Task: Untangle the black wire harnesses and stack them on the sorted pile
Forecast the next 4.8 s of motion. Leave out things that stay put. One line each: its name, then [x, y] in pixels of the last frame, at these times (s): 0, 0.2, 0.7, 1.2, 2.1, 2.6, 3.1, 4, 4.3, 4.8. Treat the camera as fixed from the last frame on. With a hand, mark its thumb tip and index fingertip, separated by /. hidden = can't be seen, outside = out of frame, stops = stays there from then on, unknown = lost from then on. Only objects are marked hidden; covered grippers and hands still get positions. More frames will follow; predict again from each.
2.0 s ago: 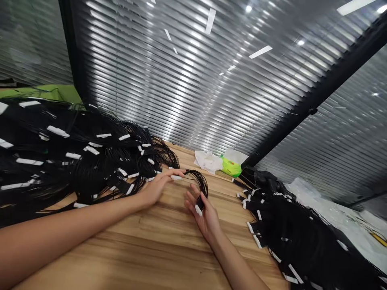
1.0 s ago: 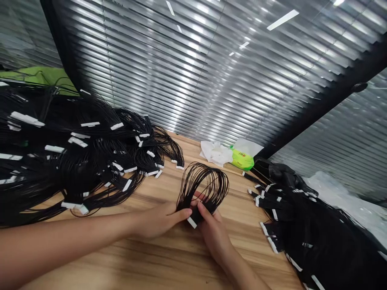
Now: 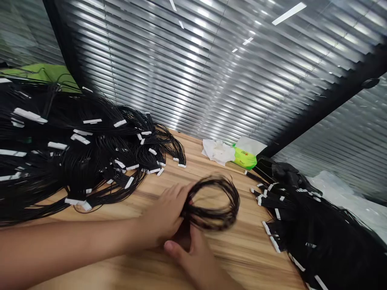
black wire harness with white connectors: [210, 205] [219, 204] [207, 193] [194, 210] [181, 194] [175, 189] [179, 193] [206, 185] stops
left hand: [182, 211]/[198, 187] [186, 220]/[201, 188] [192, 204]/[190, 206] [183, 235]/[208, 252] [183, 221]/[205, 192] [184, 215]/[198, 183] [192, 225]/[204, 190] [191, 214]/[195, 211] [192, 211]/[194, 206] [192, 207]/[191, 203]
right hand: [175, 229]/[177, 208] [194, 209]/[188, 204] [198, 212]/[189, 211] [187, 233]/[177, 228] [187, 224]/[173, 233] [185, 223]/[175, 227] [187, 227]/[174, 245] [208, 212]/[205, 220] stops

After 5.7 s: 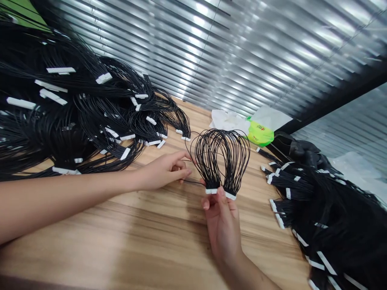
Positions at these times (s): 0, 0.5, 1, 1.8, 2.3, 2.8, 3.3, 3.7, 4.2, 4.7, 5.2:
left hand: [193, 172]/[196, 166] [188, 178]/[194, 166] [188, 170]/[192, 169] [187, 164]/[189, 160] [194, 184]/[200, 182] [194, 185]/[184, 183] [191, 180]/[182, 182] [190, 172]/[189, 175] [191, 180]/[196, 177] [193, 179]/[190, 178] [194, 176]/[192, 174]
right hand: [217, 186]/[211, 188] [216, 188]/[209, 193] [221, 186]/[213, 192] [216, 188]/[207, 192] [217, 188]/[210, 197] [217, 188]/[210, 195] [223, 186]/[215, 194] [220, 189]/[215, 200] [221, 188]/[216, 201] [220, 187]/[214, 200] [219, 188]/[213, 199]

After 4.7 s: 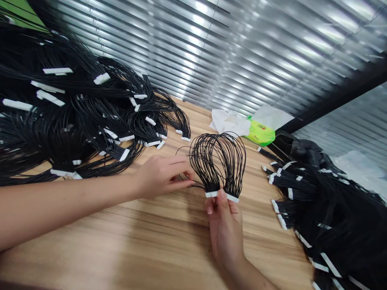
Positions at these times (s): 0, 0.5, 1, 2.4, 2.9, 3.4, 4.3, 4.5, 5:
black wire harness with white connectors: [218, 164] [217, 164] [216, 164] [217, 165] [211, 165] [211, 166] [210, 164] [208, 165] [206, 166]
left hand: [193, 180]/[191, 179] [194, 177]/[192, 175] [190, 177]/[191, 177] [189, 164]/[186, 161] [194, 183]/[196, 182] [191, 188]/[201, 191] [194, 188]/[199, 187] [196, 190]/[195, 188] [196, 187]/[192, 187]
right hand: [221, 189]/[215, 201] [220, 189]/[214, 200] [220, 189]/[213, 200] [219, 190]/[212, 201] [214, 192]/[206, 198] [215, 192]/[208, 198] [214, 189]/[207, 200] [210, 191]/[205, 201] [208, 190]/[202, 201]

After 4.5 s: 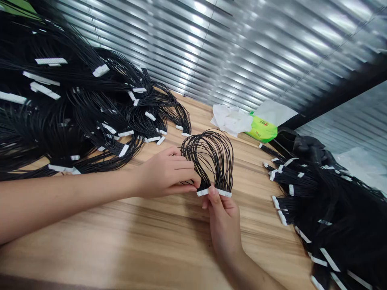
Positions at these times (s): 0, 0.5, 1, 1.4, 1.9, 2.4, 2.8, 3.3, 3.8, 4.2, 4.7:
left hand: [196, 186]/[195, 184] [196, 183]/[192, 183] [196, 184]/[195, 182] [196, 185]/[192, 183] [191, 215]/[178, 202] [186, 219]/[184, 210] [189, 198]/[187, 193] [185, 199]/[177, 189] [191, 169]/[191, 168] [196, 180]/[199, 180] [195, 180]/[197, 178]
right hand: [211, 187]/[205, 197] [209, 186]/[202, 197] [210, 186]/[203, 197] [208, 187]/[202, 196] [214, 186]/[207, 194] [218, 184]/[210, 194] [218, 184]/[211, 192] [217, 185]/[210, 191] [216, 186]/[211, 194] stops

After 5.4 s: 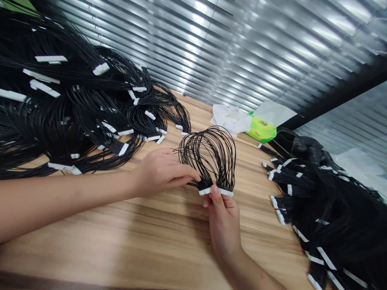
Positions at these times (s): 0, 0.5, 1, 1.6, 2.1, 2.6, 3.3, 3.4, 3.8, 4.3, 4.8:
black wire harness with white connectors: [209, 159] [208, 159] [208, 160] [211, 158] [216, 157] [218, 159] [218, 158] [218, 159] [215, 157] [216, 158] [212, 158]
left hand: [193, 175]/[196, 176] [189, 179]/[197, 182] [197, 182]/[195, 182] [188, 230]/[170, 213] [188, 162]/[187, 161] [188, 169]/[182, 171] [188, 164]/[187, 164] [190, 164]/[189, 165] [193, 171]/[187, 174] [192, 172]/[189, 169] [193, 180]/[199, 180]
right hand: [213, 185]/[206, 191] [213, 185]/[207, 193] [210, 185]/[204, 192] [215, 184]/[209, 193] [217, 184]/[212, 192] [219, 185]/[214, 193] [220, 183]/[215, 194] [220, 183]/[214, 194] [216, 184]/[209, 193] stops

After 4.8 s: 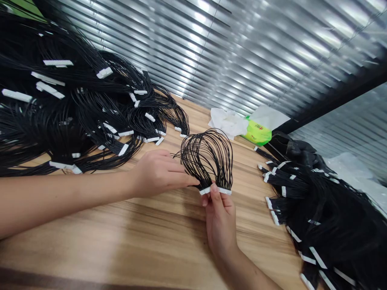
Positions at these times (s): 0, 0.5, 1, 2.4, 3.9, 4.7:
black wire harness with white connectors: [209, 160] [205, 161] [200, 162] [211, 158] [207, 159] [207, 159]
left hand: [190, 180]/[196, 180] [190, 181]/[196, 182] [188, 185]/[188, 186] [189, 164]/[188, 161] [190, 195]/[191, 195] [190, 176]/[196, 178]
right hand: [213, 184]/[205, 192] [210, 185]/[203, 191] [205, 186]/[200, 193] [216, 182]/[210, 189] stops

